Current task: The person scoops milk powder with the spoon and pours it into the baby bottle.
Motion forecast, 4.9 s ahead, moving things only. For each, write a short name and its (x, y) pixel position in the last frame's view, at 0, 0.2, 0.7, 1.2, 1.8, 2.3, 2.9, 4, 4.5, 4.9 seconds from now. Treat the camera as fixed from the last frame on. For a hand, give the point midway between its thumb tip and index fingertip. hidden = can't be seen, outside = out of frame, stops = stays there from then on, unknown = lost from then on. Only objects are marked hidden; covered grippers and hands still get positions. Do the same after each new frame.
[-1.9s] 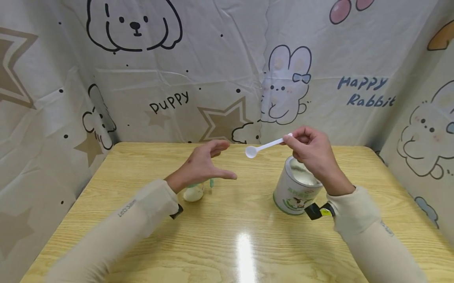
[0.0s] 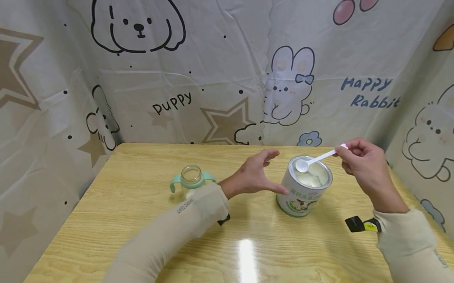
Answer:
white plastic measuring spoon: (319, 159) (319, 160) (317, 167) (315, 168) (311, 176) (312, 171) (317, 164) (319, 169) stops
left hand: (282, 170) (287, 172) (299, 176) stops
right hand: (333, 150) (334, 151) (328, 157) (320, 163) (311, 172) (311, 163) (329, 154) (334, 161) stops

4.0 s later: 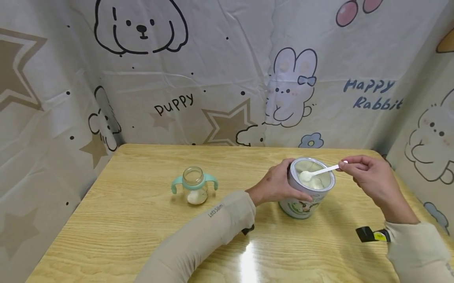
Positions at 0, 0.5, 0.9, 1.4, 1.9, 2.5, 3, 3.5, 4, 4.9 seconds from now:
white plastic measuring spoon: (321, 171) (320, 171) (322, 169) (326, 165) (327, 162) (322, 158) (312, 154) (298, 151) (285, 150) (258, 150)
left hand: (303, 178) (303, 178) (302, 176) (292, 172) (279, 167) (267, 161) (254, 157) (240, 157) (224, 154) (205, 167)
right hand: (336, 163) (336, 163) (336, 162) (341, 158) (343, 155) (337, 151) (327, 147) (313, 144) (301, 142) (274, 141)

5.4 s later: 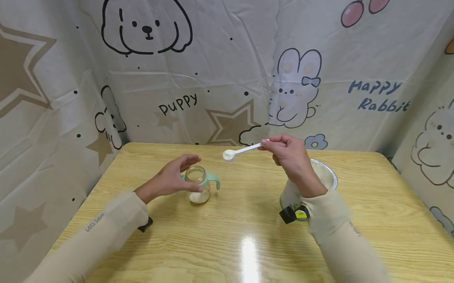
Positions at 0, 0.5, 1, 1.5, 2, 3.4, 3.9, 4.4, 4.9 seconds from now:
white plastic measuring spoon: (244, 149) (228, 152) (215, 157) (210, 161) (207, 169) (210, 170) (210, 169) (219, 161) (238, 152)
left hand: (202, 171) (202, 176) (202, 178) (201, 178) (201, 178) (201, 178) (201, 178) (202, 176) (213, 160)
right hand: (261, 142) (245, 144) (231, 150) (225, 155) (220, 164) (224, 167) (225, 164) (236, 156) (255, 147)

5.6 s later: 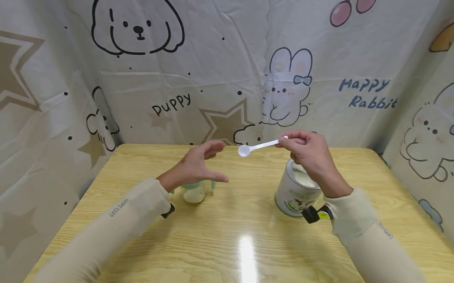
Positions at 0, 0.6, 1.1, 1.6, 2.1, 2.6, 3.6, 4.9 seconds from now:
white plastic measuring spoon: (261, 145) (289, 148) (304, 150) (319, 154) (322, 161) (318, 171) (304, 168) (319, 169)
left hand: (226, 161) (243, 166) (256, 168) (273, 171) (287, 173) (296, 175) stops
right hand: (278, 139) (306, 143) (321, 145) (335, 149) (338, 157) (329, 162) (305, 166) (334, 164)

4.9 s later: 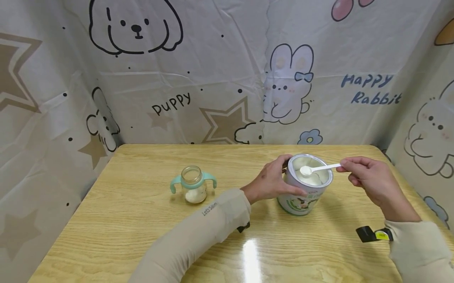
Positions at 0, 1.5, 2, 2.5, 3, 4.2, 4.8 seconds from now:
white plastic measuring spoon: (321, 167) (317, 155) (307, 152) (296, 149) (286, 148) (256, 150) (239, 153)
left hand: (299, 174) (277, 169) (263, 163) (253, 160) (244, 157) (220, 156) (204, 156)
right hand: (337, 162) (333, 150) (323, 148) (313, 145) (301, 143) (273, 143) (257, 146)

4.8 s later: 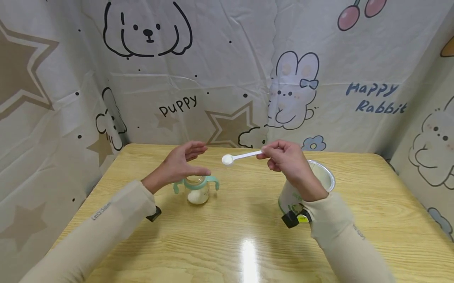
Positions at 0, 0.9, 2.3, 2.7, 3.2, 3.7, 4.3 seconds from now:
white plastic measuring spoon: (243, 156) (223, 159) (206, 172) (209, 170) (212, 163) (227, 156) (246, 150)
left hand: (208, 158) (200, 175) (200, 177) (200, 177) (199, 172) (204, 165) (214, 162)
right hand: (261, 150) (241, 155) (220, 171) (222, 170) (228, 161) (244, 152) (262, 144)

